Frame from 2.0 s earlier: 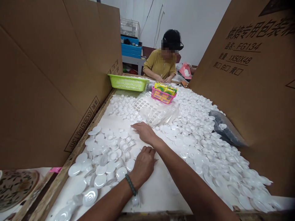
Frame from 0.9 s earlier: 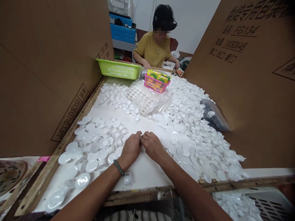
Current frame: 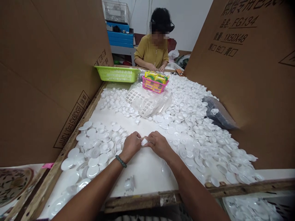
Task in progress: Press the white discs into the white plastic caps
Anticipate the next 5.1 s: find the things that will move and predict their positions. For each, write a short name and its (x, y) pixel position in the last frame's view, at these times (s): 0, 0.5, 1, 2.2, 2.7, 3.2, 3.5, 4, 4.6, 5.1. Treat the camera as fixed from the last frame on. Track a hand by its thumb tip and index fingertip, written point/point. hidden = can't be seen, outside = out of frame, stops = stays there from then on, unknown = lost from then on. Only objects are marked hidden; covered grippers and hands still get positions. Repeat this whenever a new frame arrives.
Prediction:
white plastic cap: hidden hidden hidden (137, 143) (144, 139) (145, 139) (145, 139) (144, 140) (144, 140) (146, 143)
small white disc: hidden hidden hidden (139, 123) (144, 131) (148, 135) hidden hidden hidden hidden
left hand: (144, 137)/(141, 139) (144, 138)/(139, 141) (147, 144)/(142, 142) (137, 145)/(138, 139) (144, 142)/(143, 137) (145, 142)/(144, 138) (144, 142)/(144, 138) (145, 138)/(143, 137) (145, 136)/(140, 137) (146, 141)/(143, 140)
right hand: (144, 144)/(145, 143) (143, 143)/(145, 142) (144, 149)/(143, 144) (141, 125)/(138, 124) (143, 129)/(146, 132) (152, 138)/(149, 142) (151, 141)/(147, 143) (150, 136)/(146, 134) (143, 141)/(145, 140) (142, 146)/(144, 141)

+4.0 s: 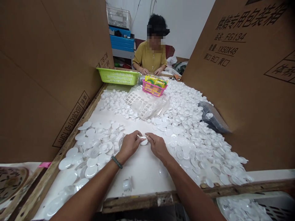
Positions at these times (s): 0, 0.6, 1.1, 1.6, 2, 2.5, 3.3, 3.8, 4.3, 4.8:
left hand: (144, 139)/(143, 138) (144, 137)/(140, 138) (146, 142)/(142, 141) (145, 143)/(141, 142) (146, 142)/(144, 139) (138, 141)/(137, 139) (140, 138)/(142, 137) (142, 141)/(142, 138) stops
right hand: (149, 137)/(145, 135) (143, 142)/(144, 141) (141, 147)/(144, 142) (144, 147)/(144, 144) (152, 137)/(153, 141) (156, 129)/(156, 129) (154, 132)/(152, 135) (146, 127)/(146, 126) (148, 135)/(146, 131) (147, 137)/(145, 140)

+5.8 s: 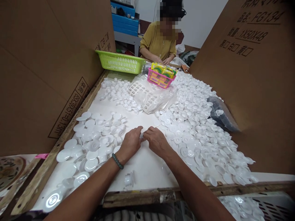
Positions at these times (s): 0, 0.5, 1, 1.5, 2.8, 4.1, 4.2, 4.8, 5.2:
small white disc: hidden hidden hidden hidden hidden (142, 113) (145, 117) (148, 125) hidden
left hand: (142, 137)/(144, 129) (145, 137)/(145, 132) (145, 133)/(140, 133) (147, 136)/(140, 132) (147, 132)/(144, 130) (143, 116)/(141, 114) (145, 119)/(143, 118) (157, 127)/(152, 124) (145, 143)/(146, 141)
right hand: (150, 137)/(145, 142) (148, 132)/(146, 135) (144, 135)/(144, 134) (141, 139)/(144, 132) (158, 123)/(155, 122) (151, 129)/(150, 131) (153, 126)/(151, 128) (156, 129)/(153, 127) (162, 124)/(160, 127)

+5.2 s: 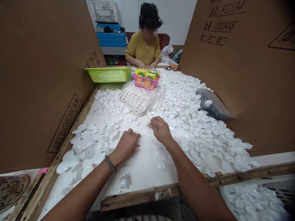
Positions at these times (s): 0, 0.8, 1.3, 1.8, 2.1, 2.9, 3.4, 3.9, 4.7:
white plastic cap: hidden (133, 146) (141, 137) (136, 137) (135, 138) (135, 138) (135, 138) (135, 135) (138, 134)
small white disc: (149, 123) (145, 127) (143, 131) (138, 132) hidden hidden hidden hidden hidden
left hand: (138, 145)/(138, 143) (132, 148)/(132, 144) (140, 138)/(139, 137) (137, 140)/(136, 134) (136, 139)/(135, 134) (135, 140)/(135, 135) (135, 141)/(136, 135) (130, 138)/(136, 132) (139, 138)/(139, 130)
right hand: (150, 124)/(149, 127) (147, 127)/(146, 130) (145, 129)/(145, 133) (139, 132)/(140, 136) (139, 134)/(138, 139) (140, 138)/(137, 141) (141, 138)/(139, 142) (138, 135)/(137, 139) (140, 130)/(142, 136)

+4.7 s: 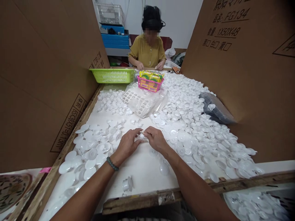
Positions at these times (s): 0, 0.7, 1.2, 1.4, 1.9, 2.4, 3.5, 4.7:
white plastic cap: (142, 136) (140, 137) (138, 138) (127, 136) (127, 134) hidden hidden hidden
white plastic cap: hidden hidden hidden hidden hidden (151, 129) (138, 138) (143, 136)
left hand: (143, 140)/(143, 132) (143, 140)/(136, 142) (140, 143)/(132, 146) (127, 142)/(124, 141) (129, 140)/(126, 134) (149, 133)/(149, 132) (138, 142)/(139, 134) (142, 137)/(142, 136)
right hand: (144, 132)/(146, 138) (139, 140)/(142, 138) (135, 141)/(139, 141) (136, 131)/(135, 129) (148, 124)/(145, 119) (156, 125)/(156, 127) (145, 139)/(144, 144) (142, 141)/(143, 137)

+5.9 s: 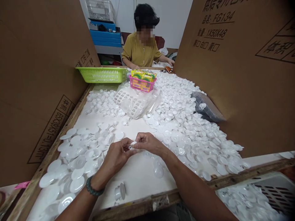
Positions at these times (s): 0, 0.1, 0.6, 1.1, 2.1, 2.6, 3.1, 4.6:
white plastic cap: hidden hidden hidden hidden (144, 140) (139, 139) (139, 139) (138, 135)
left hand: (136, 150)/(135, 148) (136, 149)/(134, 149) (128, 144)/(124, 144) (122, 126)/(121, 122) (144, 144)/(143, 128) (141, 141)/(140, 129) (139, 142)/(139, 131) (142, 140)/(139, 134)
right hand: (133, 147)/(138, 145) (132, 146)/(138, 146) (133, 137)/(136, 140) (140, 135)/(137, 136) (146, 133)/(147, 137) (143, 139)/(143, 145) (140, 136)/(143, 142) (140, 135)/(139, 133)

